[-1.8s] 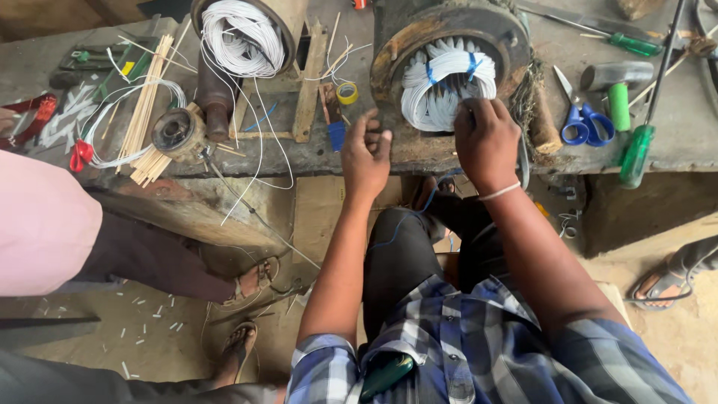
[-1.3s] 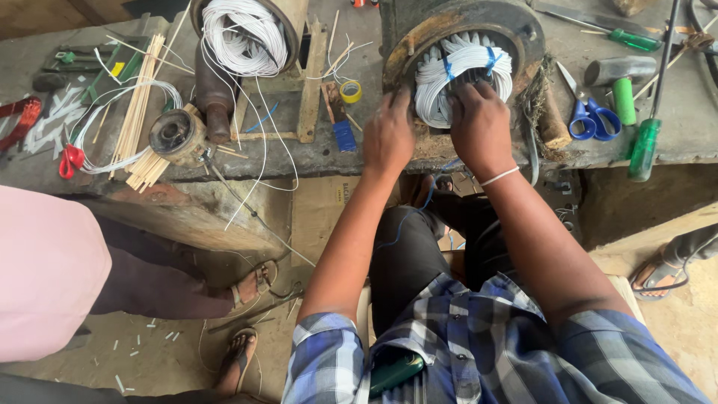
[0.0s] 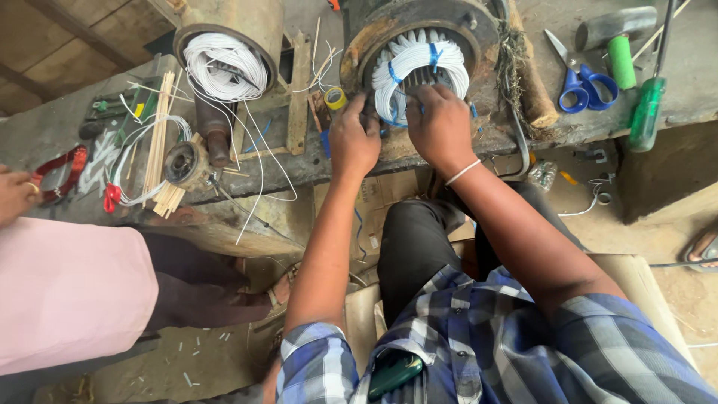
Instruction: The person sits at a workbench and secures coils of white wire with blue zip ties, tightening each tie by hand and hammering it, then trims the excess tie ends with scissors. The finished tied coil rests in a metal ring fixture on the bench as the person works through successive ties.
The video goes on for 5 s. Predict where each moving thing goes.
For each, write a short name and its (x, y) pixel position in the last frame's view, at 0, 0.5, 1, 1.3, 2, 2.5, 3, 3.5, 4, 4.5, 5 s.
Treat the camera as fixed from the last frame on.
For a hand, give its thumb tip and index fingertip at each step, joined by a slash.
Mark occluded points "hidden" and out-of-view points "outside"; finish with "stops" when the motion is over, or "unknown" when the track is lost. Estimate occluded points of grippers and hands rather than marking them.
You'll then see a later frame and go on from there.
green-handled hammer: (618, 40) (618, 40) (618, 40) (618, 40) (618, 40) (618, 40) (618, 40) (595, 32) (591, 119) (491, 193) (449, 141)
long blue plastic tie strip: (387, 121) (378, 114) (380, 114) (387, 117) (383, 131) (376, 159) (375, 172) (374, 121) (374, 118) (372, 119) (380, 122)
left hand: (372, 114)/(364, 90) (366, 109)/(365, 102) (370, 126)/(369, 125) (348, 122)/(349, 133) (375, 122)/(384, 133) (375, 120)/(379, 124) (375, 128)/(371, 128) (363, 128)/(361, 130) (351, 130)/(357, 129) (355, 132)/(361, 136) (367, 146)/(370, 148)
right hand: (412, 100)/(411, 93) (402, 91)/(411, 98) (410, 101)/(408, 105) (401, 92)/(400, 99) (387, 169)/(389, 155) (372, 192)/(380, 190) (387, 202)/(382, 185) (607, 30)/(635, 5) (542, 122)/(573, 94) (459, 158)/(438, 158) (420, 159)/(408, 165)

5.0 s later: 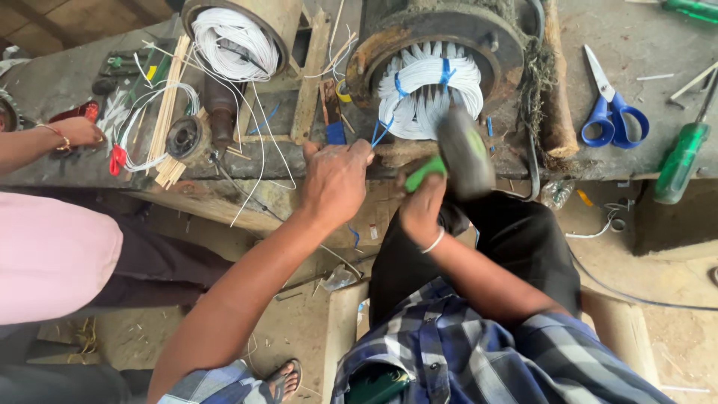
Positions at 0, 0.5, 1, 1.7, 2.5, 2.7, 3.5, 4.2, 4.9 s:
green-handled hammer: (454, 157) (422, 122) (423, 131) (383, 119) (360, 102) (347, 106) (428, 171) (661, 75) (661, 75)
long blue plastic tie strip: (379, 135) (379, 135) (377, 136) (392, 143) (404, 129) (402, 133) (409, 116) (387, 145) (384, 133)
left hand: (363, 159)/(365, 160) (364, 157)/(366, 160) (366, 160)/(367, 159) (393, 149)/(405, 156) (407, 150)/(420, 154) (405, 153)/(418, 158) (407, 161)/(414, 148) (385, 165)/(394, 161) (369, 176)/(378, 168)
right hand: (421, 172)/(409, 175) (412, 153)/(392, 164) (419, 162)/(403, 172) (398, 158)/(404, 124) (359, 108)/(362, 91) (336, 118)/(327, 88) (449, 163)/(436, 145) (575, 92)/(576, 87) (388, 144)/(384, 133)

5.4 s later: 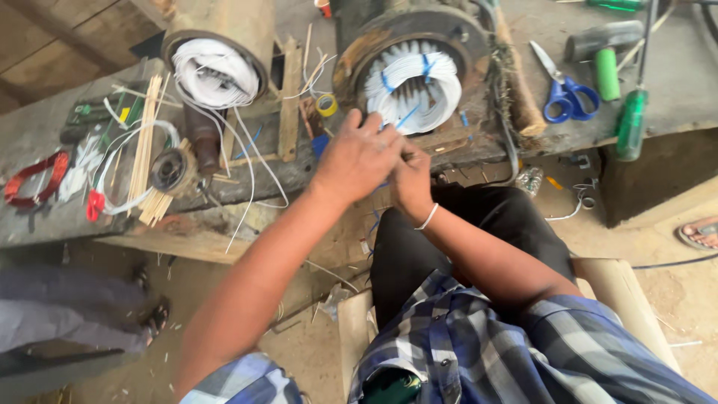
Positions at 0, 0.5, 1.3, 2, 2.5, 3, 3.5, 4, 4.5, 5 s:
long blue plastic tie strip: (404, 121) (397, 153) (358, 145) (376, 125) (401, 134) (378, 139) (400, 150) (393, 117) (375, 123) (361, 148)
left hand: (392, 152)/(390, 147) (377, 139)/(373, 139) (345, 169)/(343, 163) (369, 148)/(377, 141) (381, 137)/(374, 134) (362, 161)/(363, 158) (396, 140)/(395, 147) (409, 149)/(405, 143) (343, 145)/(351, 132) (354, 164)/(363, 158)
right hand: (387, 150)/(383, 152) (384, 148)/(379, 149) (360, 160)/(361, 146) (376, 152)/(372, 145) (389, 146)/(384, 140) (385, 144)/(377, 143) (392, 165)/(387, 147) (372, 175)/(366, 154) (397, 116)/(394, 110) (363, 132)/(357, 131)

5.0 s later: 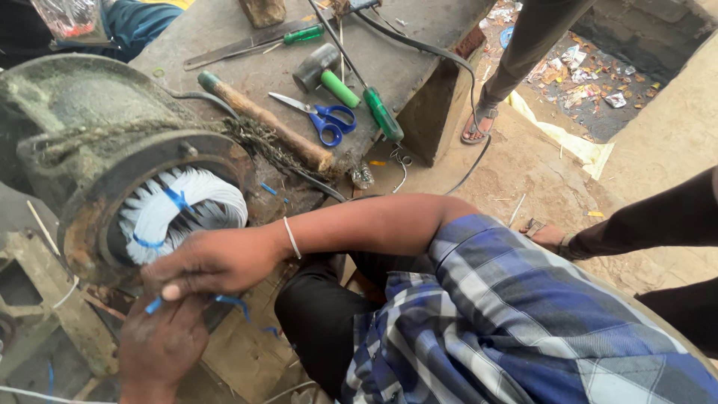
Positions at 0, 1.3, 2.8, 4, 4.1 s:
long blue plastic tie strip: (191, 299) (204, 273) (215, 250) (208, 256) (185, 266)
left hand: (199, 311)/(205, 298) (196, 273)/(189, 265) (93, 285)/(98, 283) (201, 245)/(162, 261) (191, 258)/(161, 264)
right hand: (174, 297)/(168, 295) (210, 275)/(206, 268) (260, 231)/(282, 237) (332, 121)/(335, 100) (327, 118)/(327, 94)

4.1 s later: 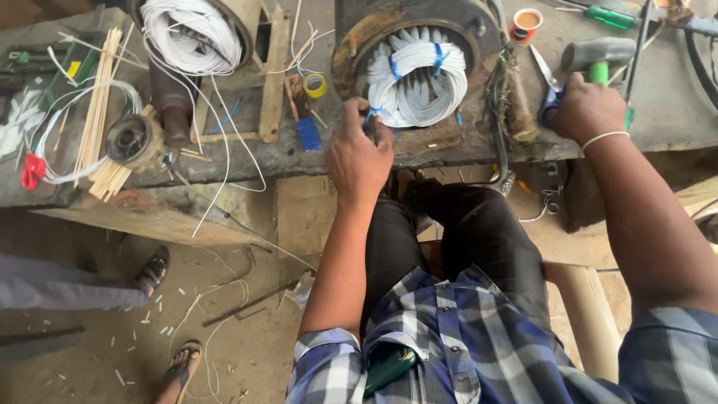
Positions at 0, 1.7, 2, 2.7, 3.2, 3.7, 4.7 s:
blue-handled scissors: (551, 88) (429, 162) (565, 150) (560, 117) (556, 98) stops
long blue plastic tie strip: (374, 117) (353, 201) (368, 198) (429, 197) (447, 219) (448, 251) (407, 184)
left hand: (382, 115)/(363, 101) (362, 137)/(363, 137) (370, 198)/(373, 200) (430, 203)/(433, 201) (400, 152)/(391, 134) (394, 119)/(389, 107) (414, 133)/(411, 112)
right hand: (551, 110)/(575, 90) (455, 186)/(448, 186) (562, 177)/(561, 164) (470, 221)/(434, 195) (455, 220)/(455, 216) (462, 216)/(456, 210) (423, 126)/(412, 110)

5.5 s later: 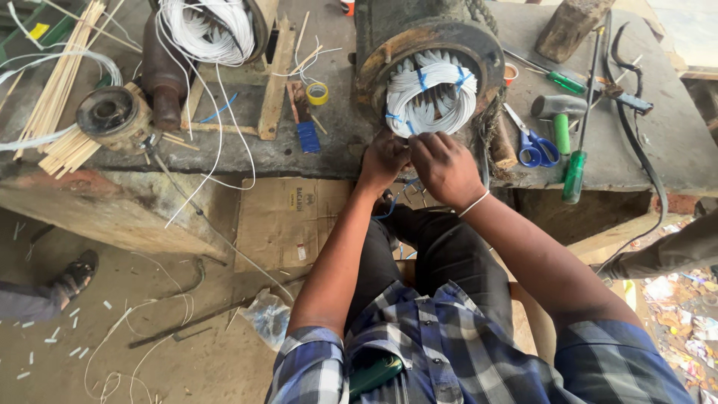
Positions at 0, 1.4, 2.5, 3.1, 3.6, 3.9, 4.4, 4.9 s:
long blue plastic tie strip: (406, 146) (404, 173) (428, 127) (420, 133) (412, 137) (410, 136) hidden hidden
left hand: (414, 150)/(408, 135) (396, 142)/(396, 139) (401, 147)/(393, 128) (409, 143)/(404, 127) (410, 141)/(406, 125) (408, 142)/(402, 127) (404, 141)/(398, 126) (391, 133)/(393, 125)
right hand: (415, 157)/(412, 137) (405, 141)/(404, 126) (434, 144)/(437, 141) (436, 132)/(432, 123) (427, 135)/(426, 126) (417, 138)/(414, 126) (414, 137)/(411, 131) (409, 137)/(413, 135)

